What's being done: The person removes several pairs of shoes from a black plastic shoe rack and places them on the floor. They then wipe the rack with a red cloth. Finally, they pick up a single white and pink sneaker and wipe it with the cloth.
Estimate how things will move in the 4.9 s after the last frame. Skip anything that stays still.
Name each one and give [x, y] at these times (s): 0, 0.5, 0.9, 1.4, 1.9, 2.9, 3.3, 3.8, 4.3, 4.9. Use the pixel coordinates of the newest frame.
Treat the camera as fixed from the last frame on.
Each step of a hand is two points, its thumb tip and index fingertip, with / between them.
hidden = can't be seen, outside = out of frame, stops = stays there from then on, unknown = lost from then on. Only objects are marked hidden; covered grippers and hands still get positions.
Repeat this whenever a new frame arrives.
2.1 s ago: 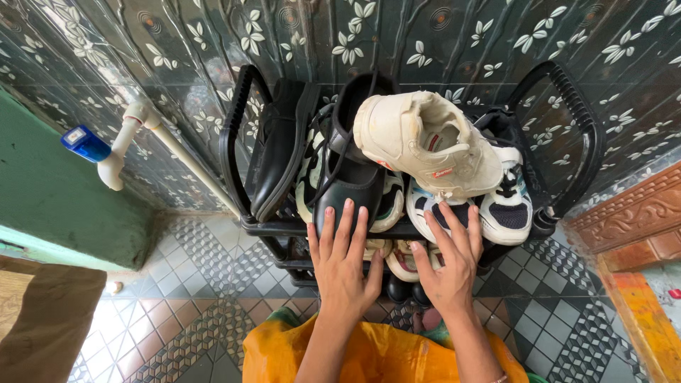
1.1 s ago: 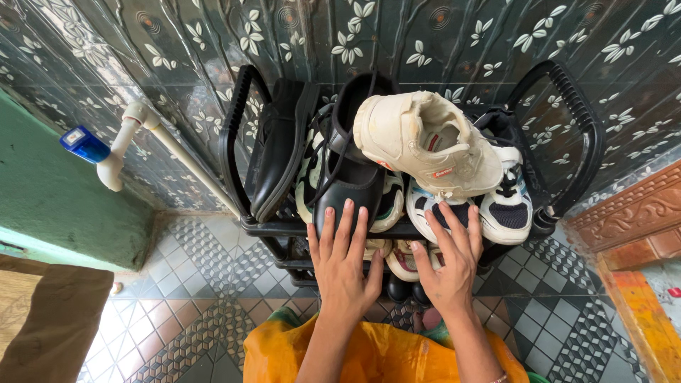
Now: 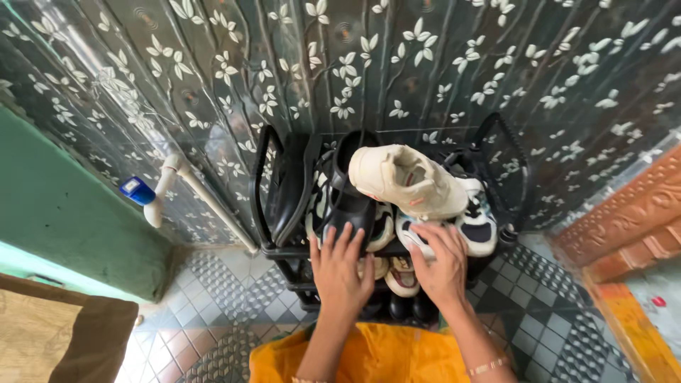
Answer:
cream sneaker: [408, 181] [413, 160] [451, 186] [605, 295] [548, 347] [506, 324] stops
black strap shoe: [349, 191] [349, 191] [349, 191] [349, 191] [349, 191] [349, 191] [349, 191] [349, 191] [351, 173] [445, 187]
left hand: [370, 253]/[360, 225] [391, 195]/[368, 143] [447, 239]/[434, 159] [604, 341]/[596, 293] [540, 372]/[524, 328] [515, 378]/[504, 339] [515, 374]/[505, 335] [494, 274]/[495, 250] [356, 224]/[319, 194] [350, 198]/[334, 180]
right hand: [412, 244]/[413, 227] [405, 189]/[414, 169] [479, 213]/[465, 201] [628, 345]/[608, 313] [543, 355]/[547, 349] outside outside [494, 256]/[491, 245] [357, 183]/[391, 152] [453, 178]/[476, 135]

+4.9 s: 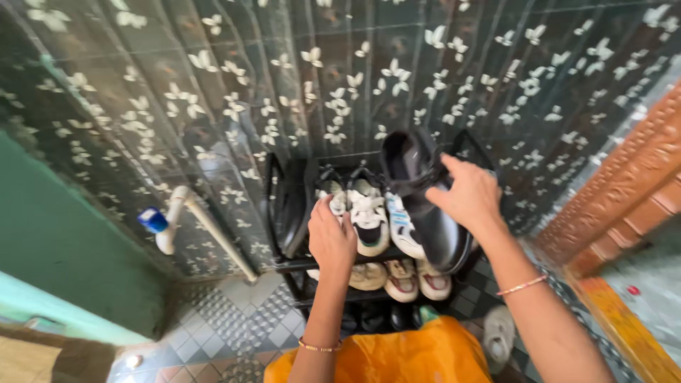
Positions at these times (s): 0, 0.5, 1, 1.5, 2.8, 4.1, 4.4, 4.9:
black strap shoe: [426, 200] [529, 260] [568, 357] [545, 344] stops
black strap shoe: [295, 207] [295, 207] hidden hidden [290, 211] [569, 305] [528, 320] [514, 299]
left hand: [349, 217]/[334, 204] [538, 292]/[498, 256] [557, 373]/[536, 348] outside/[538, 363] [294, 262]/[275, 242] [546, 352]/[558, 323] [533, 369]/[537, 340] [536, 368]/[530, 339]
right hand: [431, 193]/[444, 158] [545, 276]/[548, 249] outside/[570, 382] outside/[562, 381] [289, 242]/[312, 222] [584, 342]/[592, 333] [530, 351]/[533, 346] [529, 331]/[531, 326]

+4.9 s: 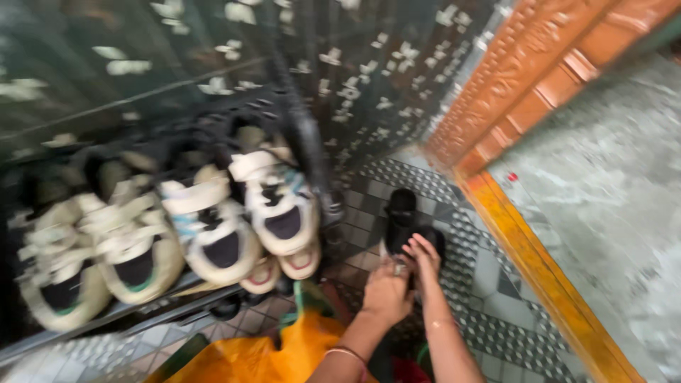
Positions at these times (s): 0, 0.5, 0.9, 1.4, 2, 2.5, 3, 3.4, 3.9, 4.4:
black shoelace: hidden hidden hidden [69, 224] [190, 149] [152, 115] [330, 151] [479, 253] [585, 253] [528, 259]
left hand: [413, 297]/[406, 266] [232, 282]/[227, 260] [22, 310]/outside [24, 295]/outside outside/[46, 230] [9, 195]/outside [182, 179]/[208, 131] [538, 306]/[556, 283] [454, 304]/[461, 267] [463, 314]/[464, 293]
right hand: [412, 243]/[415, 235] [297, 238]/[291, 229] [53, 272]/[59, 223] outside [177, 159]/[152, 137] [94, 95]/[83, 92] [276, 188]/[228, 53] [453, 230]/[432, 214] [620, 253]/[616, 250] [551, 270]/[544, 258]

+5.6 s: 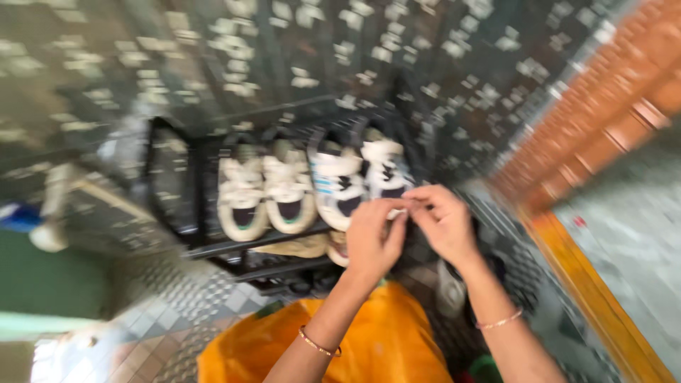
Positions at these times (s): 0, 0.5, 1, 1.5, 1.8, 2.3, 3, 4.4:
white sneaker with green toe trim: [287, 183] [301, 174] [314, 175] [524, 278] [509, 291] [491, 290] stops
white sneaker with green toe trim: [242, 191] [242, 191] [242, 191] [242, 191] [242, 191] [242, 191] [251, 184] [447, 266]
left hand: [403, 219]/[407, 207] [268, 210]/[261, 200] [320, 213]/[296, 185] [504, 305]/[501, 273] [491, 311]/[489, 287] [484, 287]/[490, 261] [255, 214]/[229, 195] [454, 294]/[449, 278]
right hand: [413, 206]/[409, 198] [289, 186]/[299, 146] [325, 181]/[344, 164] [531, 280]/[546, 274] [507, 290]/[517, 287] [513, 279]/[514, 275] [261, 214]/[275, 183] [449, 285]/[459, 276]

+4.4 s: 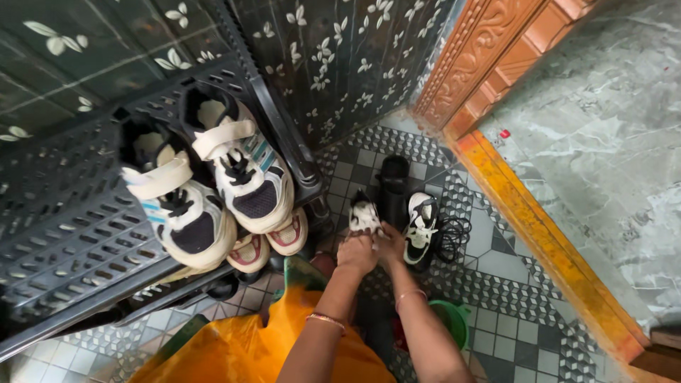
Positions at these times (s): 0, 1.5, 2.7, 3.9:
white sneaker with green toe trim: [364, 216] hidden [336, 203] [336, 203]
white sneaker with blue stripes: [176, 200] [102, 174] [387, 207] hidden
white sneaker with blue stripes: [240, 160] [240, 160] [240, 160] [181, 130]
left hand: [375, 247]/[367, 230] [134, 247]/[62, 222] [387, 247]/[384, 223] [205, 271]/[122, 227]
right hand: [373, 232]/[382, 219] [146, 266]/[156, 210] [411, 224]/[414, 215] [249, 218]/[267, 166]

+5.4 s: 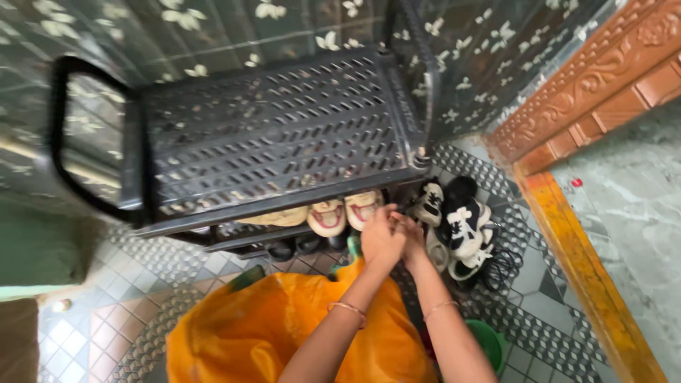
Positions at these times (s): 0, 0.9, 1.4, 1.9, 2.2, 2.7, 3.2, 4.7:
white and pink sneaker: [364, 209] [403, 230] [470, 229] [449, 204] [449, 204] [449, 204] [449, 204] [467, 198]
white and pink sneaker: [327, 217] [327, 217] [327, 217] [327, 217] [327, 217] [343, 218] [378, 230] [512, 203]
left hand: [401, 221]/[392, 206] [407, 271]/[386, 253] [473, 287]/[455, 256] [451, 261]/[435, 235] [389, 226]/[371, 214] [342, 228]/[324, 206] [388, 258]/[394, 256] [481, 242]/[476, 226]
right hand: [399, 222]/[396, 215] [435, 243]/[430, 237] [477, 259]/[474, 257] [455, 232]/[454, 232] [391, 227]/[387, 220] [338, 205]/[348, 194] [399, 245]/[401, 222] [504, 228]/[517, 210]

